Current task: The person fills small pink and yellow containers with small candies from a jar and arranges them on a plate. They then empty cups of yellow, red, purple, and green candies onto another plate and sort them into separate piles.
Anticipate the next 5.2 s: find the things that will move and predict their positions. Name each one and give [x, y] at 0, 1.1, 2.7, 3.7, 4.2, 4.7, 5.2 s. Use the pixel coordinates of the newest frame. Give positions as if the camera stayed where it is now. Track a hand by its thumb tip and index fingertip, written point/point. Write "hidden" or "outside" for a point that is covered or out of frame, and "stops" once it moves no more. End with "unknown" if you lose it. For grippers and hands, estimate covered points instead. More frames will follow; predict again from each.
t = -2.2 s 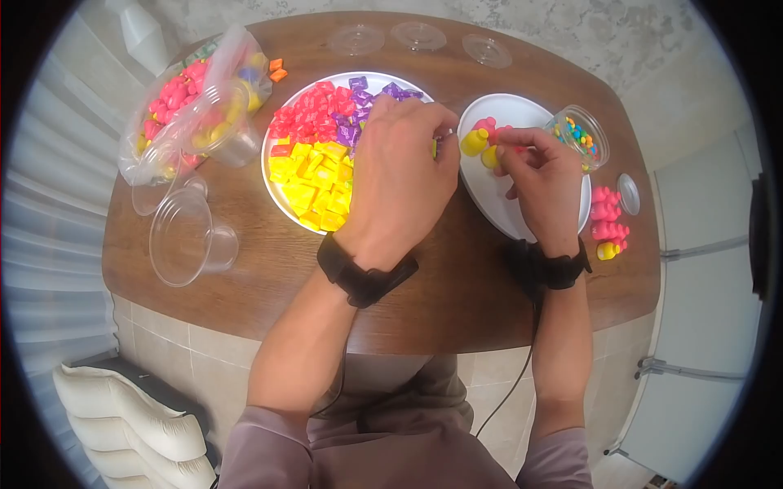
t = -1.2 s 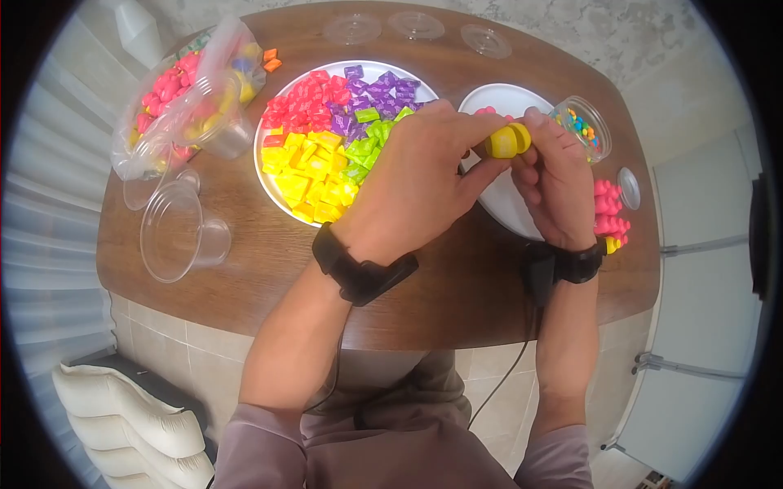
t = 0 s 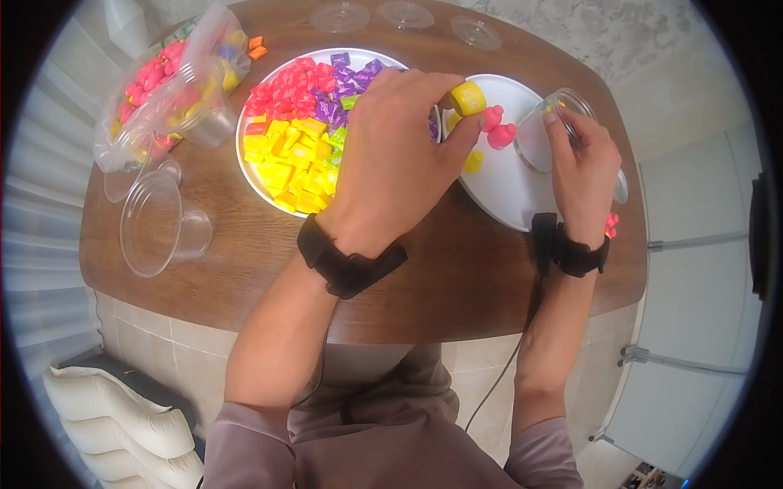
yellow duck-shaped container: [467, 98] [515, 154] [499, 142] [498, 140] [464, 100] stops
left hand: [470, 120]/[462, 88] [517, 174]/[517, 140] [511, 163]/[510, 134] [509, 163]/[502, 132] [482, 120]/[463, 92] [478, 118]/[459, 90] [478, 124]/[461, 96]
right hand: [551, 117]/[560, 115] [562, 114]/[569, 105] [519, 134]/[519, 120] [518, 131]/[520, 119] [469, 156]/[468, 147] [461, 166]/[467, 168] [474, 150]/[480, 156]

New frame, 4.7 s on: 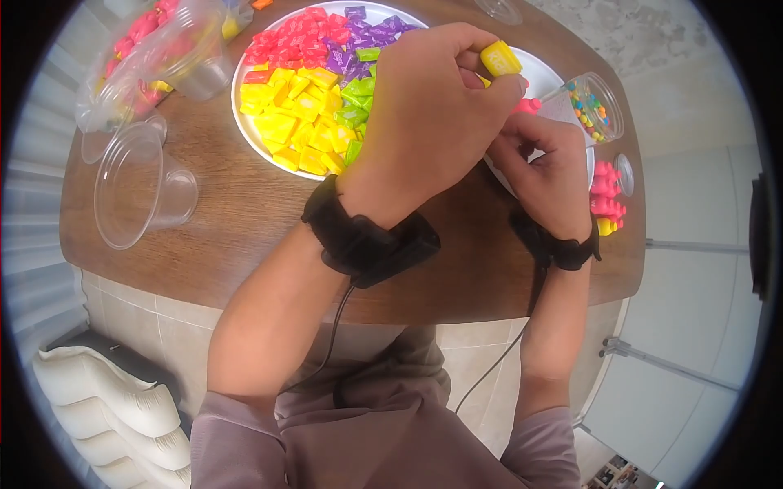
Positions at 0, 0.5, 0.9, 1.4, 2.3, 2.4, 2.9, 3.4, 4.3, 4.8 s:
yellow duck-shaped container: [500, 59] [504, 65] [504, 65] [505, 72] [522, 112] [529, 115] [541, 128] [683, 185] [596, 232] [600, 233]
yellow container lid: hidden hidden [499, 136] [513, 127] [537, 113] [542, 115] hidden hidden hidden hidden
left hand: [517, 85]/[497, 53] [518, 91]/[500, 60] [520, 91]/[502, 55] [519, 95]/[505, 59] [531, 128]/[520, 132] [530, 128]/[513, 130] [529, 140]/[534, 118] [537, 154]/[546, 114] [540, 154]/[544, 135] [544, 161]/[548, 142]
right hand: [487, 135]/[493, 138] [502, 120]/[507, 127] [547, 96]/[542, 96] [523, 104]/[522, 101] [544, 99]/[539, 99] [552, 95]/[545, 112] [558, 86]/[538, 138] [717, 169]/[683, 180] [600, 239]/[593, 266] unknown

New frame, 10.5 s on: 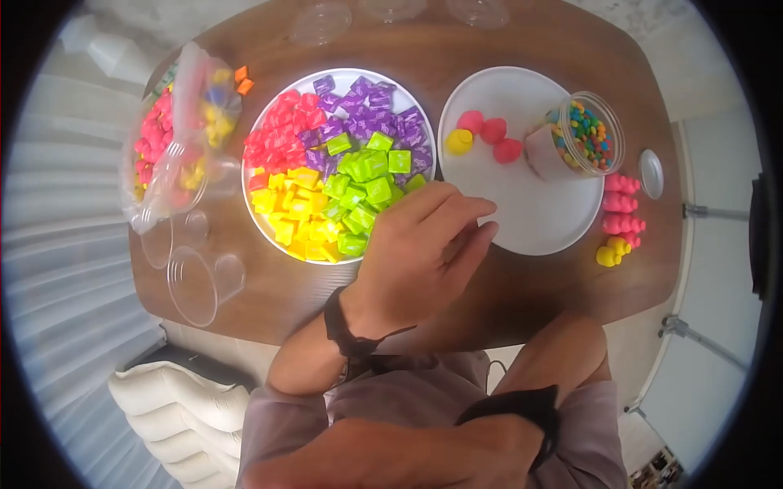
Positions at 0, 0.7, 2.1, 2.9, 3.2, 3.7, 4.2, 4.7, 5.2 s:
left hand: [481, 226]/[489, 209] [483, 235]/[478, 216] [475, 219]/[478, 202] [482, 231]/[489, 218] [485, 238]/[493, 226] [488, 243]/[496, 234] [481, 241]/[480, 235] [485, 250]/[482, 247] [492, 250]/[488, 246]
right hand: outside [291, 481]/outside [260, 385]/[286, 414] outside outside outside outside outside outside

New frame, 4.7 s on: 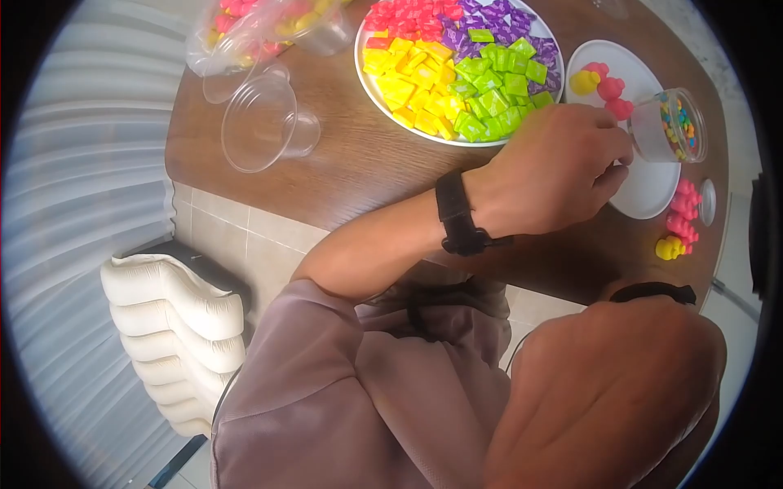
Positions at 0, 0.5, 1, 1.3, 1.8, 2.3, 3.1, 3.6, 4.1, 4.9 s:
yellow duck-shaped container: [585, 82] [585, 82] [585, 82] [585, 82] [585, 82] [585, 82] [562, 79] [546, 78] [522, 72] [572, 117]
left hand: [614, 173]/[614, 168] [621, 174]/[620, 168] [625, 131]/[621, 120] [592, 66]/[586, 63] [587, 90]/[582, 83] [587, 83]/[582, 78] [593, 90]/[602, 83] [578, 83]/[569, 64] [545, 61]/[538, 49] [565, 68]/[590, 134]
right hand: [496, 466]/[513, 455] [453, 439]/[463, 447] [685, 120]/[661, 128] [632, 92]/[619, 106] [576, 111]/[573, 125] [583, 113]/[574, 120] [610, 112]/[607, 109] [546, 112]/[556, 97] [523, 119]/[535, 96] [708, 137]/[723, 137]

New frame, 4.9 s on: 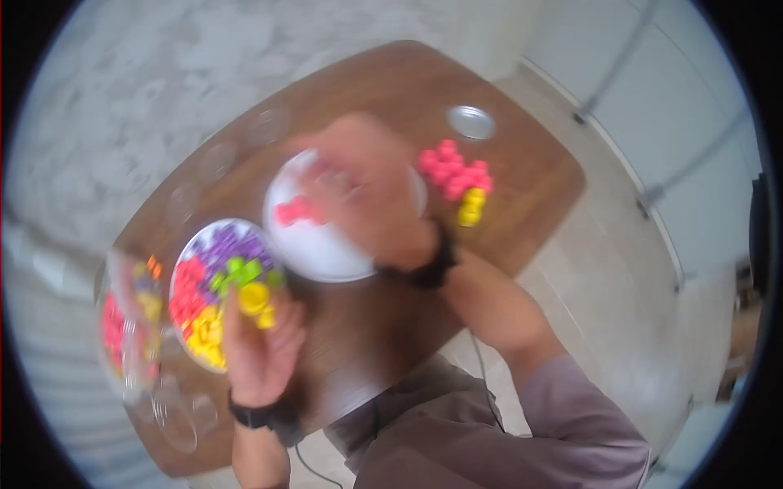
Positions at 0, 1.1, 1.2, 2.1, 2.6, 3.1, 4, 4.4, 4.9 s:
yellow duck-shaped container: [254, 300] [262, 303] [261, 303] [270, 296] [265, 291] [266, 296] [265, 294] [265, 293] [275, 275]
left hand: [224, 283]/[265, 298] [239, 286]/[272, 307] [239, 286]/[273, 306] [244, 284]/[280, 298] [237, 285]/[276, 289] [228, 296]/[230, 268] [254, 296]/[252, 265] [261, 292]/[282, 273] [242, 294]/[279, 273]
right hand: [295, 186]/[298, 163] [323, 176]/[326, 163] [322, 175]/[326, 162] [272, 281]/[259, 278] [272, 303]/[242, 277] [279, 306]/[240, 281] [282, 303]/[237, 269] [282, 300]/[236, 268] [288, 295]/[256, 274]

